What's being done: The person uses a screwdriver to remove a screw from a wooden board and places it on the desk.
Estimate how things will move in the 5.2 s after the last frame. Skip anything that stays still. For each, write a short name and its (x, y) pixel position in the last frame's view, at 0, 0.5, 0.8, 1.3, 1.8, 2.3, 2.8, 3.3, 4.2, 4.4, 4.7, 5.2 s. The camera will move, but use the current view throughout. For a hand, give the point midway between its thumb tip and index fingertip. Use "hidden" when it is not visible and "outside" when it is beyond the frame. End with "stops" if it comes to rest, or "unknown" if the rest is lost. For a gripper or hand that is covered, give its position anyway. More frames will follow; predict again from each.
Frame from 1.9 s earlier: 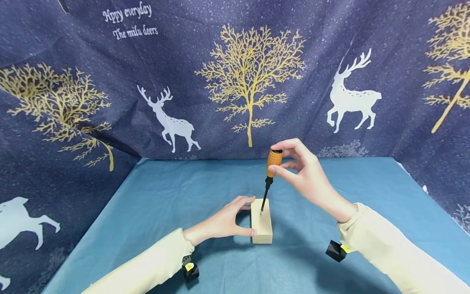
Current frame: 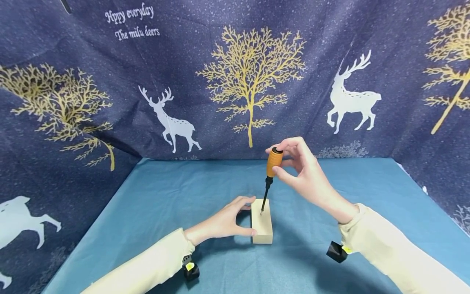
orange-handled screwdriver: (270, 178) (272, 179) (271, 180) (272, 181) (271, 179) (274, 180) (273, 181) (274, 179) (280, 175) (283, 177) (290, 176) (302, 181)
right hand: (275, 158) (275, 161) (275, 160) (275, 161) (275, 158) (278, 159) (274, 161) (273, 160) (283, 157) (289, 160) (301, 168) (316, 177)

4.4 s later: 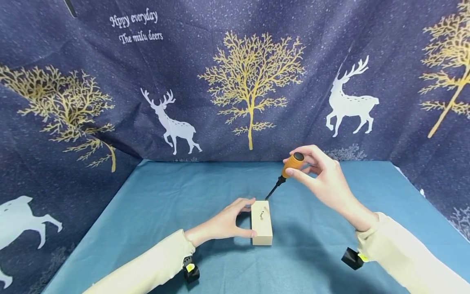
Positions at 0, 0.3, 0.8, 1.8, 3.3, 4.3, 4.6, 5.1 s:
orange-handled screwdriver: (283, 178) (290, 177) (301, 182) (322, 194) (325, 214) (324, 219) stops
right hand: (289, 162) (301, 169) (316, 178) (338, 199) (333, 221) (330, 230) (330, 230) (330, 234)

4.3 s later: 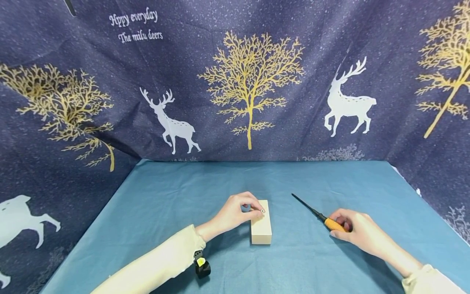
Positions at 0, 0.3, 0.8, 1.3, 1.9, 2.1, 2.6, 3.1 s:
small metal screw: (262, 212) (262, 211) (262, 211) (260, 206) (240, 210) (232, 212) (218, 217) (212, 216)
left hand: (263, 214) (263, 214) (262, 214) (260, 209) (240, 213) (232, 215) (217, 218) (210, 218)

